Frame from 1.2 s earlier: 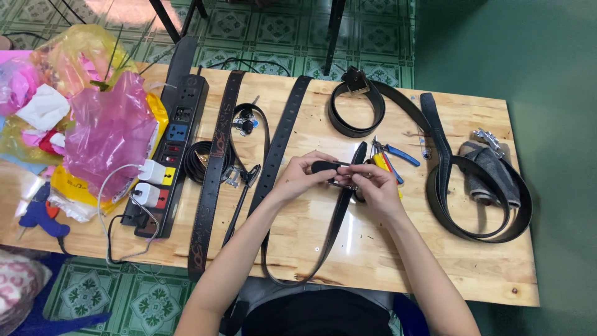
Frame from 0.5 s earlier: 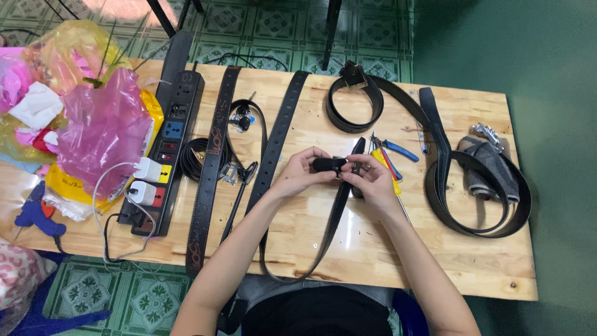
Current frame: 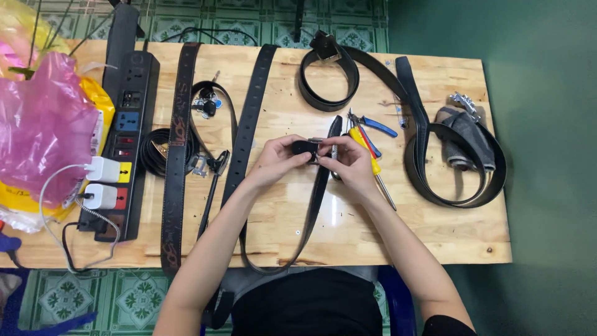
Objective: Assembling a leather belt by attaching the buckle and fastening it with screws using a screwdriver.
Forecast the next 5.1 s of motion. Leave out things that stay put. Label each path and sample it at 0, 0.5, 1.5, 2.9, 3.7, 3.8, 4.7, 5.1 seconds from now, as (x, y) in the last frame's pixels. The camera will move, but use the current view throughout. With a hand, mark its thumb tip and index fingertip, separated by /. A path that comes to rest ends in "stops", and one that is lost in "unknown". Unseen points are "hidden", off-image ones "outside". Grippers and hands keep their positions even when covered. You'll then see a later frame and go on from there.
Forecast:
square metal belt buckle: (319, 151) (314, 166) (334, 153) (339, 153) (340, 142) (340, 142) (324, 144) (324, 143)
left hand: (311, 158)/(311, 146) (310, 154)/(312, 145) (305, 145)/(299, 136) (303, 155)/(312, 145) (308, 153)/(311, 142) (307, 155)/(311, 143) (305, 152)/(309, 135) (305, 153)/(309, 136)
right hand: (317, 162)/(323, 141) (317, 158)/(324, 140) (347, 140)/(350, 133) (354, 140)/(350, 128) (356, 137)/(351, 128) (358, 136)/(352, 126) (344, 143)/(337, 133) (344, 144)/(337, 132)

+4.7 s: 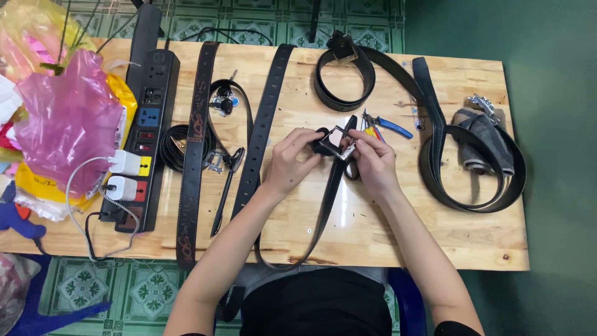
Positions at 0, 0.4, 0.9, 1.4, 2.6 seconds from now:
right hand: (359, 143)/(351, 132) (359, 143)/(352, 131) (354, 146)/(347, 136) (352, 148)/(344, 138) (347, 149)/(343, 140)

